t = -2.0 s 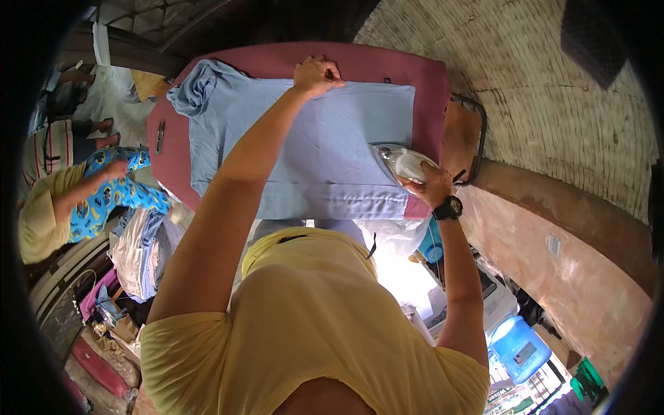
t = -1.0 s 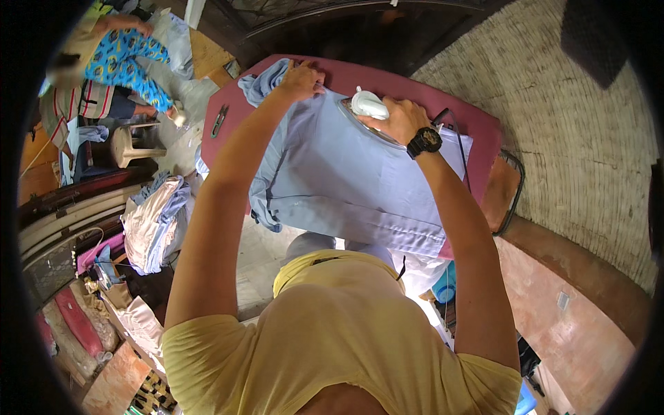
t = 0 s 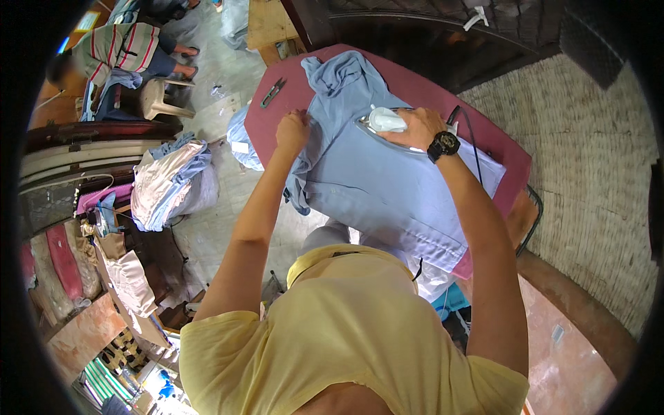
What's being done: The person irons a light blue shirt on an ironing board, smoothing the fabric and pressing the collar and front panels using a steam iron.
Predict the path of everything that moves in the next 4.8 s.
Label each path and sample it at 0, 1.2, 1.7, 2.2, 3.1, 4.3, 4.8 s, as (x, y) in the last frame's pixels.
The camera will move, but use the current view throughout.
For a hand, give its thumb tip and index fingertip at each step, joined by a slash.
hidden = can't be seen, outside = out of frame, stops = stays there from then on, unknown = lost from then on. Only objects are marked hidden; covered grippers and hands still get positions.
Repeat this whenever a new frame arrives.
white steam iron: (389, 126) (324, 120) (339, 138) (320, 116) (303, 117) (323, 127) (322, 126)
light blue polo shirt: (384, 174) (364, 166) (362, 170) stops
left hand: (310, 116)/(302, 117) (274, 133)/(275, 123) (301, 102)/(295, 99) (295, 96)/(291, 92) (277, 122)/(274, 122) (300, 96)/(298, 92) (296, 103)/(303, 89)
right hand: (384, 135)/(399, 117) (318, 130)/(340, 115) (333, 149)/(352, 132) (313, 122)/(336, 113) (295, 124)/(317, 111) (315, 135)/(339, 124) (314, 133)/(335, 122)

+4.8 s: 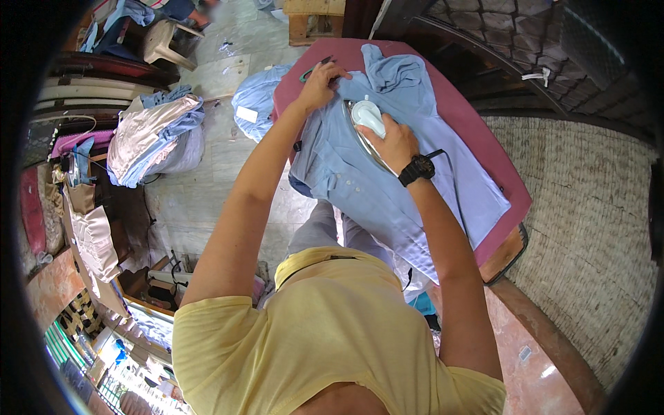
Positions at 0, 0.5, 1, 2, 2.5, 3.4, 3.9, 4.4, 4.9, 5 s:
white steam iron: (368, 123) (361, 97) (351, 94) (345, 92) (350, 79) (324, 100) (351, 138) (356, 134) (340, 134) (350, 135)
light blue polo shirt: (389, 176) (387, 167) (388, 166) (387, 162) (387, 157) (381, 163) (388, 182) (388, 178) (389, 172) (390, 172)
left hand: (334, 87)/(348, 76) (326, 87)/(320, 80) (315, 108)/(311, 100) (306, 102)/(303, 99) (304, 103)/(303, 100) (296, 106)/(291, 104) (309, 105)/(301, 104) (309, 101)/(299, 100) stops
right hand: (360, 129)/(381, 123) (351, 102)/(377, 97) (342, 99)/(366, 89) (334, 96)/(358, 88) (331, 76)/(360, 70) (314, 107)/(340, 95) (344, 149)/(365, 136) (347, 142)/(371, 132) (338, 148)/(352, 129) (345, 148)/(361, 130)

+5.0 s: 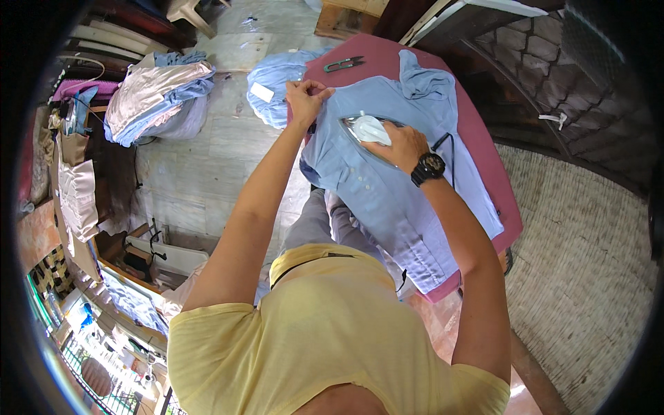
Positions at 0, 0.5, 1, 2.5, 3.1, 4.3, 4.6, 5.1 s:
white steam iron: (371, 134) (365, 123) (361, 100) (450, 211) (441, 226) (443, 249) (424, 214) (448, 228)
light blue polo shirt: (394, 176) (391, 177) (393, 166) (407, 170) stops
left hand: (331, 90)/(319, 88) (331, 90)/(326, 91) (328, 90)/(320, 88) (324, 84)/(315, 78) (345, 87)/(334, 85) (337, 84)/(323, 82) stops
right hand: (365, 145)/(382, 131) (356, 129)/(378, 121) (351, 109)/(374, 102) (458, 216)/(462, 210) (446, 231)/(445, 230) (451, 253)/(447, 257) (426, 216)/(422, 224) (448, 232)/(449, 236)

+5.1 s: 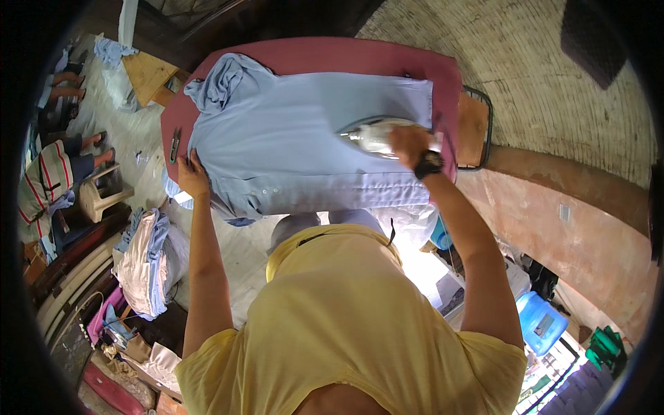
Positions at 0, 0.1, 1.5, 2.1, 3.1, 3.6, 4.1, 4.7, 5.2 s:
white steam iron: (381, 138) (399, 138) (406, 114) (408, 105) (407, 120) (409, 118) (389, 138) (403, 147) (413, 150)
left hand: (194, 149)/(189, 157) (196, 149)/(190, 157) (345, 104)/(354, 89) (367, 109)/(369, 88) (365, 106)/(367, 85) (362, 104)/(365, 86) (360, 100)/(365, 83) unknown
right hand: (383, 141)/(390, 142) (404, 132)/(411, 139) (398, 102)/(409, 111) (408, 84)/(412, 100) (413, 95)/(404, 113) (426, 89)/(415, 104) (405, 114)/(392, 125) (435, 133)/(415, 140) (444, 141)/(425, 145)

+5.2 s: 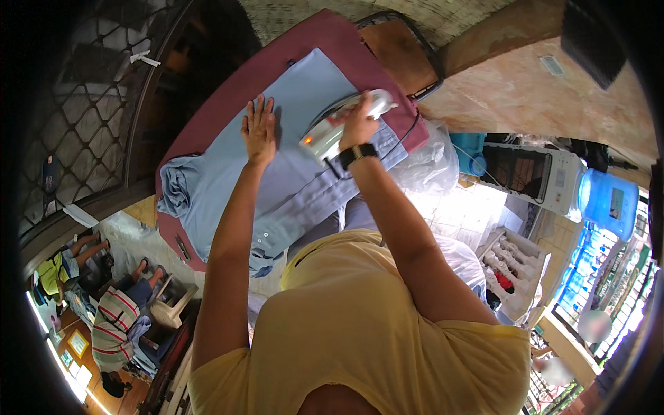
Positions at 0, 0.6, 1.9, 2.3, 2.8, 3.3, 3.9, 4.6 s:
white steam iron: (345, 122) (358, 113) (274, 119) (219, 177) (226, 230) (250, 200) (309, 148) (359, 89)
light blue polo shirt: (278, 169) (278, 169) (278, 169) (279, 179) (294, 172) (280, 173) stops
left hand: (273, 116)/(270, 98) (276, 115)/(272, 98) (235, 179)/(228, 172) (210, 255)/(207, 259) (209, 241)/(210, 246) (210, 229)/(202, 225) (235, 191)/(223, 181) (269, 131)/(258, 116)
right hand: (367, 91)/(354, 109) (383, 82)/(369, 100) (270, 132)/(277, 104) (225, 193)/(221, 165) (234, 239)/(225, 216) (254, 209)/(258, 186) (312, 147)/(321, 142) (342, 76)/(365, 73)

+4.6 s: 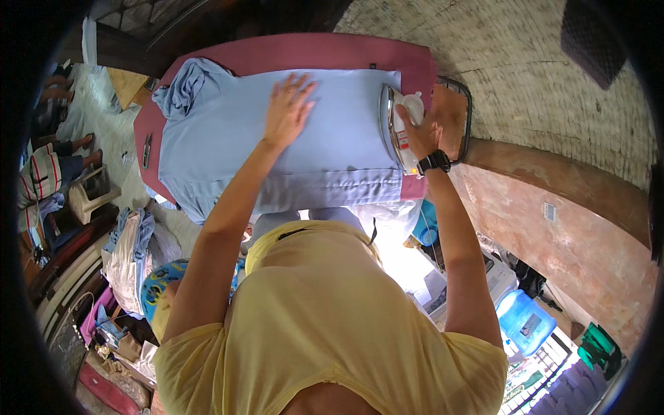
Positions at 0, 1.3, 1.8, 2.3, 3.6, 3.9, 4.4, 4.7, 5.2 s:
white steam iron: (405, 127) (385, 109) (254, 88) (183, 139) (423, 137) (464, 157) (453, 131) (449, 129) (460, 128)
left hand: (311, 104)/(313, 84) (265, 115)/(264, 102) (179, 175)/(172, 169) (180, 186)/(172, 183) (206, 154)/(200, 147) (267, 146)/(268, 134) (344, 181)/(354, 175) (353, 183)/(360, 177) (348, 184)/(352, 174)
right hand: (403, 109)/(416, 118) (375, 115)/(391, 100) (253, 101)/(266, 77) (186, 153)/(193, 126) (409, 121)/(422, 113) (467, 135)/(487, 145) (447, 112)/(458, 118) (447, 110)/(465, 117) (408, 84)/(419, 70)

